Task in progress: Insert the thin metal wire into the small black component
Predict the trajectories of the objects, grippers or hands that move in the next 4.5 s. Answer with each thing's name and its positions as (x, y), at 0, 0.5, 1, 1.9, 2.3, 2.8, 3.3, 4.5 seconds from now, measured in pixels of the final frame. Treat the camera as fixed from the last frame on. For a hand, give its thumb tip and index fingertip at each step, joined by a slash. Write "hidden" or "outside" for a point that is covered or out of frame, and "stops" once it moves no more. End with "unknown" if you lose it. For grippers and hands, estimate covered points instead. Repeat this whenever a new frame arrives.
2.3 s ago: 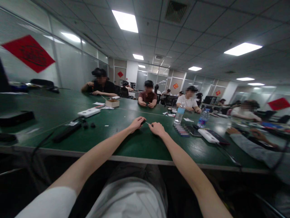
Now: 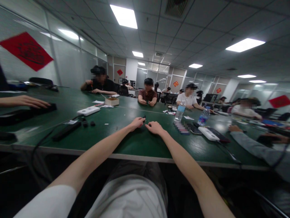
thin metal wire tool with black handle: (148, 124) (149, 125) (149, 125) (153, 120) (150, 122) (148, 123) (149, 122) (151, 123)
left hand: (146, 119)/(145, 122) (147, 121)/(146, 124) (147, 121)/(145, 124) (143, 117)/(142, 121) stops
right hand: (145, 125)/(148, 128) (145, 126)/(148, 128) (146, 126)/(148, 128) (152, 120)/(153, 122) (148, 122)/(149, 123) (146, 122)/(147, 126) (147, 121)/(149, 124) (151, 123)/(152, 126)

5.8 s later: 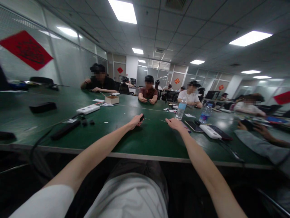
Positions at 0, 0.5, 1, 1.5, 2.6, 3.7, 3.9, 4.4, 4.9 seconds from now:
small black component: (142, 118) (142, 118) (144, 120) (144, 120) (144, 120) (145, 121) (145, 121) (147, 123) (145, 121)
thin metal wire tool with black handle: (167, 122) (153, 124) stops
left hand: (143, 114)/(143, 120) (143, 114)/(144, 119) (146, 115)/(147, 121) (146, 115)/(147, 121) (146, 115)/(147, 120) (147, 116)/(147, 121) (147, 116)/(148, 122) (150, 119)/(148, 125) (147, 116)/(148, 121)
right hand: (166, 119)/(169, 124) (153, 123)/(155, 127) stops

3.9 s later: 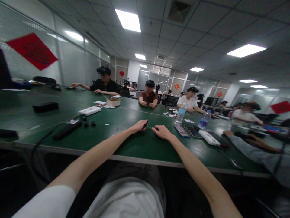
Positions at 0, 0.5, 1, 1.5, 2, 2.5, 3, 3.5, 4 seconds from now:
left hand: (148, 120)/(148, 126) (151, 123)/(149, 128) (148, 119)/(148, 124) (147, 119)/(147, 124) (148, 119)/(147, 125) (149, 120)/(148, 126) (152, 125)/(149, 129) stops

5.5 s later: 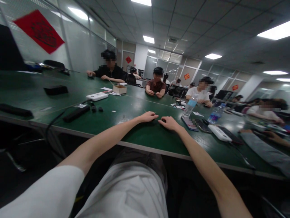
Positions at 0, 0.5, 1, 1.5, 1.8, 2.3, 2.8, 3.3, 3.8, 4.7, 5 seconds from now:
right hand: (159, 121)/(161, 122) (160, 118)/(162, 120) (162, 116)/(164, 119) (161, 117)/(163, 120) (161, 117)/(163, 119) (162, 118)/(163, 120) (162, 118)/(163, 121) (162, 118)/(163, 121) (160, 119)/(162, 122) stops

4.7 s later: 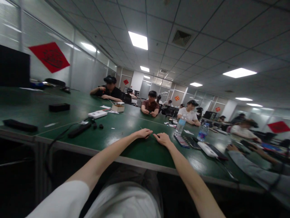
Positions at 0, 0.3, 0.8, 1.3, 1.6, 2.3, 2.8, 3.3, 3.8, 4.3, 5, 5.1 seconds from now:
thin metal wire tool with black handle: (156, 136) (157, 137) (156, 135) (155, 135) (155, 135) (151, 140) (156, 134) (156, 134) stops
right hand: (154, 135)/(157, 139) (154, 136)/(158, 139) (153, 135)/(158, 139) (153, 134)/(157, 138) (153, 134)/(157, 137) (148, 139)/(152, 140) (154, 133)/(158, 136) stops

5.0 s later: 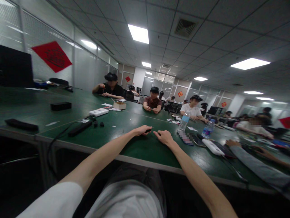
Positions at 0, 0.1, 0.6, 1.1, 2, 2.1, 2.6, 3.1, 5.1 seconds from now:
small black component: (148, 131) (148, 131) (148, 129) (148, 129) (148, 129) (148, 129) (149, 130) (147, 131) (141, 123)
thin metal wire tool with black handle: (157, 133) (157, 133) (154, 133) (157, 131) (155, 131) (155, 131) (156, 132) (157, 134) (152, 131)
left hand: (153, 127)/(151, 133) (153, 127)/(151, 133) (152, 125)/(150, 131) (151, 125)/(150, 131) (151, 124)/(150, 131) (151, 124)/(150, 130) (152, 125)/(150, 132) (153, 128)/(150, 134) (143, 117)/(143, 123)
right hand: (155, 133)/(158, 136) (155, 132)/(159, 136) (151, 133)/(155, 136) (154, 131)/(158, 134) (153, 130)/(157, 134) (153, 130)/(157, 134) (154, 132)/(157, 134) (154, 133)/(157, 137) (151, 134)/(150, 132)

